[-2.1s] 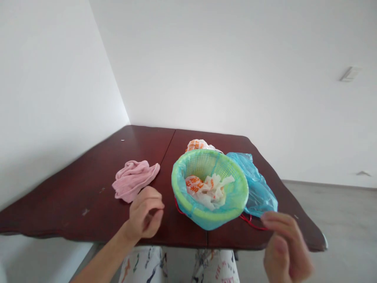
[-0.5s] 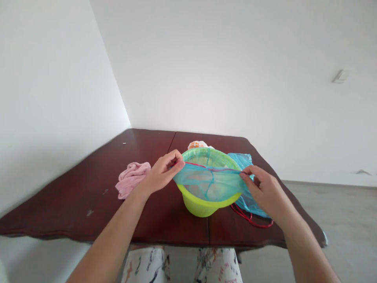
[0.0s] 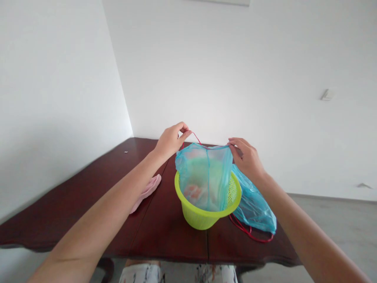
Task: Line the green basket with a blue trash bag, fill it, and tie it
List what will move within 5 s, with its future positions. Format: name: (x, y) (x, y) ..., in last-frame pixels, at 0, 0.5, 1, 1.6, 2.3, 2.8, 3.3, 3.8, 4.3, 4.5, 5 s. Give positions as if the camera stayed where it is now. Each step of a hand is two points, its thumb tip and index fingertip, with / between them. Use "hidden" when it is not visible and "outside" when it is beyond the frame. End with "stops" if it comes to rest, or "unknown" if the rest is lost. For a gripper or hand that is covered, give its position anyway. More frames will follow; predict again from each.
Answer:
filled blue drawstring trash bag: (205, 176) (204, 188) (203, 187) (204, 186) (203, 182) (204, 184) (205, 195) (206, 195) (205, 191) (204, 197) (210, 204)
left hand: (193, 132)/(189, 135) (182, 162)/(182, 164) (187, 140)/(185, 145) (203, 151)/(201, 148) (191, 126)/(188, 121) (182, 102)/(182, 130) (233, 153)/(223, 144) (217, 140)/(214, 168) (209, 133)/(217, 143) (212, 138)/(216, 154) (215, 171)/(243, 153)
right hand: (232, 147)/(227, 146) (242, 188)/(233, 186) (233, 180)/(230, 190) (209, 158)/(210, 161) (235, 137)/(236, 139) (244, 129)/(244, 130) (220, 159)/(211, 133) (228, 155)/(221, 144) (222, 162)/(221, 173) (211, 169)/(211, 172) (220, 158)/(217, 180)

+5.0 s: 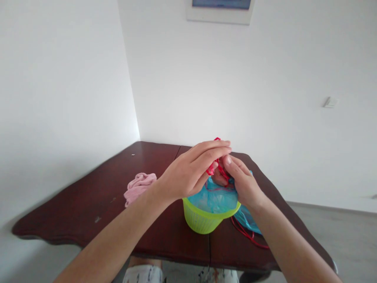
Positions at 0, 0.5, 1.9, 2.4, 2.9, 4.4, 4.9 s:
filled blue drawstring trash bag: (212, 199) (216, 188) (228, 124) (223, 144) (222, 153) (214, 159) (214, 159)
empty blue drawstring trash bag: (247, 218) (247, 218) (247, 218) (247, 218) (247, 218) (257, 197) (255, 196)
white plastic bag with orange print: (203, 158) (203, 158) (203, 158) (203, 158) (195, 157) hidden (179, 162)
left hand: (216, 168)/(239, 153) (210, 224)/(231, 223) (177, 169)/(175, 163) unknown
right hand: (221, 157)/(218, 177) (225, 149)/(229, 164) (228, 119)/(240, 94) (224, 139)/(224, 124) (223, 147)/(222, 136) (248, 225)/(257, 212) (267, 225)/(261, 225)

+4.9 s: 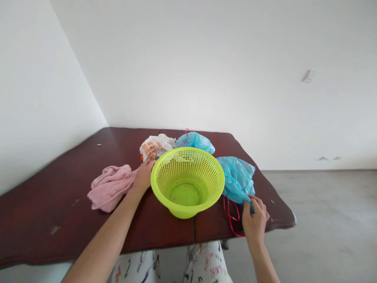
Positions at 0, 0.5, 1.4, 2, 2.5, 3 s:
empty blue drawstring trash bag: (237, 179) (244, 216) outside hidden hidden (190, 252)
right hand: (247, 201)/(242, 201) (264, 213)/(260, 233) outside/(206, 266) outside/(230, 275) outside/(190, 279) (306, 116)/(285, 125)

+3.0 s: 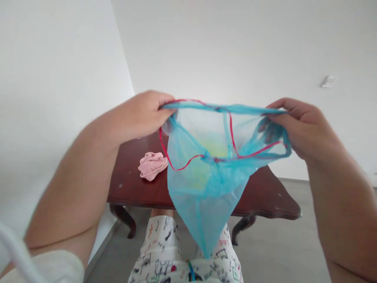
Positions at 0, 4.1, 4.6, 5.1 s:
empty blue drawstring trash bag: (212, 167) hidden (213, 157) (211, 158)

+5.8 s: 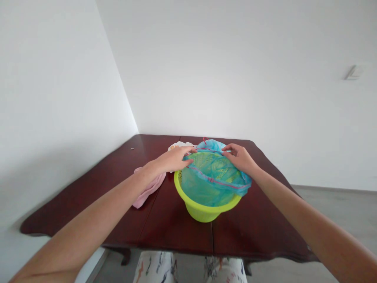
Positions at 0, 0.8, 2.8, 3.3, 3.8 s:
empty blue drawstring trash bag: (213, 178) (213, 179) (209, 180) (203, 181) (203, 182)
left hand: (192, 161)/(197, 153) (186, 194)/(185, 177) (209, 203)/(201, 197) (207, 183)/(201, 178) unknown
right hand: (221, 152)/(221, 153) (242, 204)/(243, 203) unknown

